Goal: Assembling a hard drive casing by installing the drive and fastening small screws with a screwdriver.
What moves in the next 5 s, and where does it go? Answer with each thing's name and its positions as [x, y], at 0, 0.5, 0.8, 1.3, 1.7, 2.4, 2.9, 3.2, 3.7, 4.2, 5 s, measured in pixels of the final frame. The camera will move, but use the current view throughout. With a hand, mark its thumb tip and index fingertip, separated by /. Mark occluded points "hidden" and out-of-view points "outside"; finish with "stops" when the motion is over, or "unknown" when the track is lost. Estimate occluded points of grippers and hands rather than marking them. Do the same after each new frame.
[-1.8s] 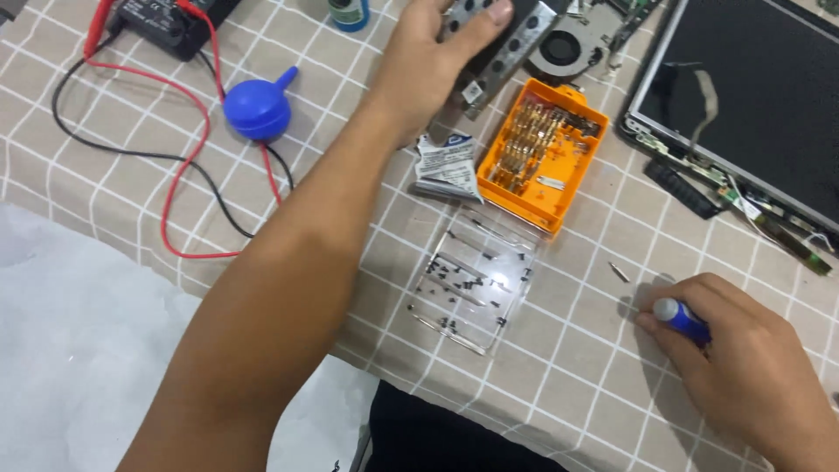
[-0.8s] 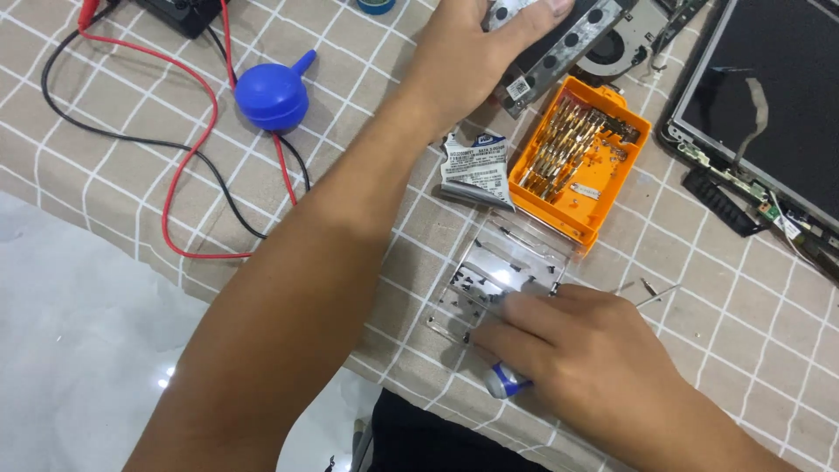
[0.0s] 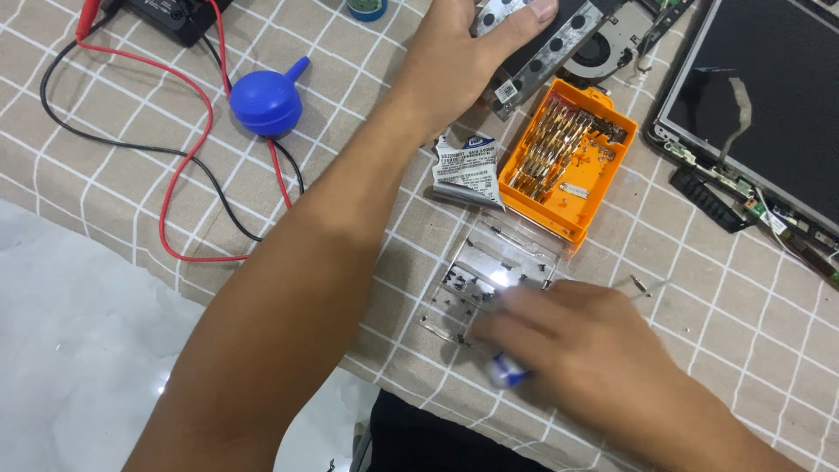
hard drive in perforated metal caddy: [537, 46] [541, 35] [535, 28] [522, 21] outside outside outside outside outside outside outside
blue and grey screwdriver: [511, 368] [748, 313] [799, 301] outside outside outside outside outside outside outside outside
small black screw: hidden [635, 295] [703, 296] [765, 294] outside outside outside outside outside outside outside
left hand: [542, 16]/outside [552, 4]/outside [548, 3]/outside outside [508, 5]/outside outside outside outside outside outside outside
right hand: [484, 358]/[476, 340] [652, 296]/[637, 296] [723, 290]/[688, 304] [781, 296]/[751, 300] outside outside outside outside outside outside outside

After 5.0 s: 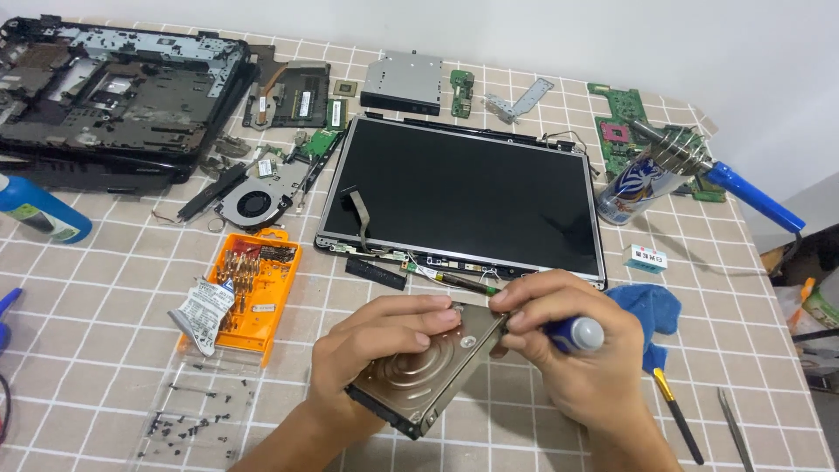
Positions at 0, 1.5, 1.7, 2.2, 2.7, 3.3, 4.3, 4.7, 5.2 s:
hard drive in perforated metal caddy: [427, 367] [422, 337] [414, 326] [418, 318] [438, 325] [445, 341] stops
blue and grey screwdriver: [573, 336] [551, 346] [552, 346] [561, 330] [734, 309] [724, 320] [696, 288] [685, 288] [676, 274]
small black screw: [505, 319] [488, 294] [488, 295] [491, 300] [509, 309] [527, 324] [510, 308] [506, 303] [505, 303]
left hand: [450, 373]/[427, 341] [436, 346]/[425, 322] [435, 340]/[413, 318] [433, 337]/[412, 289] [448, 341]/[436, 316] [455, 352]/[448, 327] [447, 356]/[450, 325] [447, 352]/[444, 321] [448, 354]/[443, 326]
right hand: [506, 332]/[512, 329] [491, 312]/[493, 299] [495, 319]/[493, 301] [494, 312]/[495, 293] outside/[743, 281] [836, 347]/[738, 289] [776, 295]/outside [775, 289]/[792, 275] [774, 277]/[787, 258]

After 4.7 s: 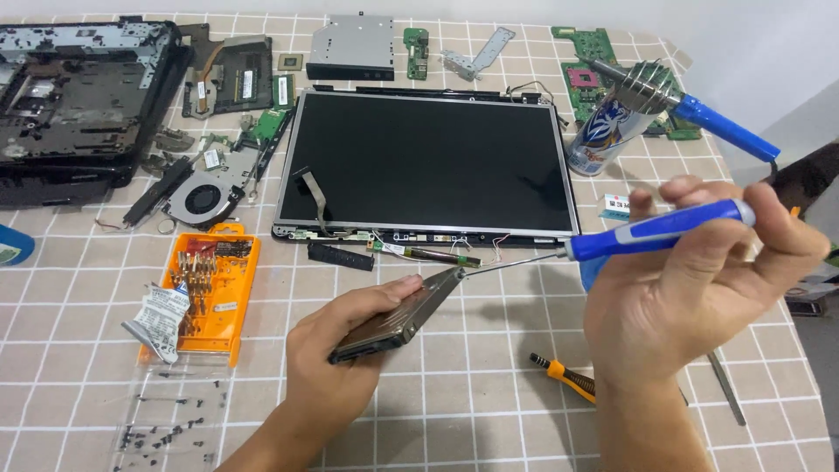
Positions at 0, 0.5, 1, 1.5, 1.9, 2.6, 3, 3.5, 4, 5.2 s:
hard drive in perforated metal caddy: [400, 319] [400, 321] [405, 326] [400, 324] [403, 320] [406, 322] [405, 323] [391, 297] [379, 278] [376, 282]
blue and grey screwdriver: [642, 236] [633, 222] [642, 239] [630, 220] [625, 226] [626, 229] [630, 228] [629, 212] [503, 275] [465, 315]
small black screw: [461, 274] [460, 275] [468, 280] [460, 276] [463, 274] [465, 278] [467, 280] hidden hidden [425, 317]
left hand: [410, 331]/[400, 300] [410, 334]/[399, 306] [413, 337]/[406, 307] [407, 335]/[402, 305] [408, 333]/[405, 302] [410, 338]/[407, 302] [410, 335]/[407, 304] [404, 316]/[385, 283] [378, 286]/[332, 250] [362, 278]/[325, 239]
right hand: [733, 227]/[752, 209] [732, 214]/[745, 192] [741, 220]/[752, 222] [724, 210]/[740, 200] [702, 201]/[734, 200] [725, 207]/[735, 207] [704, 200]/[734, 204] [688, 188]/[715, 166] [448, 285]/[441, 267] [439, 329]/[437, 321]

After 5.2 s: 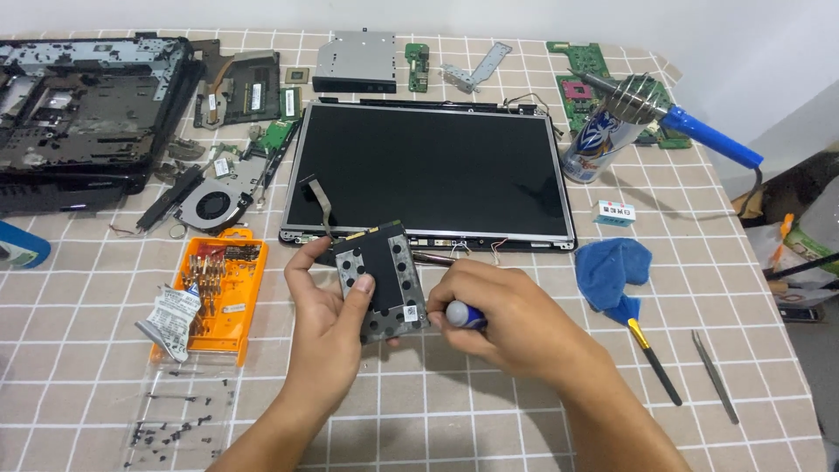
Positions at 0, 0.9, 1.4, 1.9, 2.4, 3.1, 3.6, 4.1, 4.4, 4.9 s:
hard drive in perforated metal caddy: [380, 283] [385, 287] [379, 278] [398, 280] [370, 258] [365, 259] [371, 261] [367, 265] [370, 276] [345, 260]
blue and grey screwdriver: [465, 315] [465, 312] [468, 300] [482, 278] [450, 306] [433, 320] [436, 327] [428, 328] [431, 325] [447, 322]
small black screw: [427, 316] [428, 322] [417, 317] [407, 313] [397, 309] [393, 309] [399, 318] [399, 313] [401, 313] [414, 328]
left hand: [367, 279]/[331, 242] [372, 280]/[342, 247] [385, 299]/[330, 243] [392, 291]/[379, 254] [358, 272]/[338, 240] [356, 285]/[316, 242] [363, 280]/[331, 235] [360, 275]/[324, 242] [361, 275]/[338, 248] [339, 272]/[306, 243]
right hand: [441, 328]/[439, 320] [435, 323]/[438, 322] [451, 314]/[439, 299] [462, 288]/[451, 256] [407, 317]/[410, 299] [398, 309]/[395, 305] [398, 320]/[399, 320] [403, 310]/[402, 309] [408, 306]/[402, 308] [443, 340]/[424, 315]

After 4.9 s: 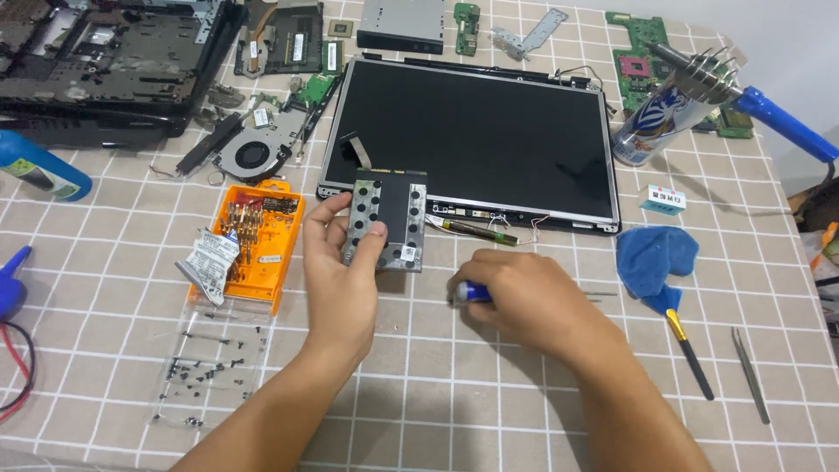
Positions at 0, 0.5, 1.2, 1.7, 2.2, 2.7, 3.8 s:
hard drive in perforated metal caddy: [388, 219] [399, 213] [412, 211] [405, 226] [425, 281] [405, 322] [407, 321]
blue and grey screwdriver: [482, 292] [491, 275] [494, 292] stops
small black screw: [452, 294] [458, 308] [452, 311] hidden hidden hidden hidden
left hand: [383, 229]/[350, 197] [383, 223]/[366, 200] [404, 241]/[362, 184] [379, 223]/[360, 188] [420, 277]/[415, 227] [389, 322]/[371, 277] [198, 167]/[188, 151]
right hand: [476, 310]/[458, 284] [476, 294]/[467, 264] [462, 320]/[463, 315] [451, 308]/[452, 310] [515, 211]/[515, 211] [480, 230]/[481, 231] [447, 270]/[445, 279]

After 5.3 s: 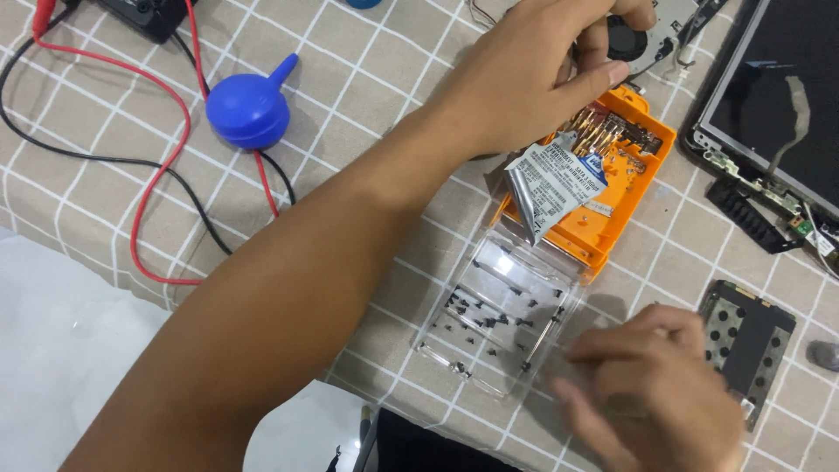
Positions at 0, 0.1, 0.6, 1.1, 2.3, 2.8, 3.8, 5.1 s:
right hand: [549, 389]/[571, 409] [524, 392]/[548, 392] [499, 385]/[534, 394] [567, 350]/[589, 347] [565, 333]/[567, 315] [601, 311]/[607, 293] [551, 331]/[550, 298] [524, 346]/[525, 327]

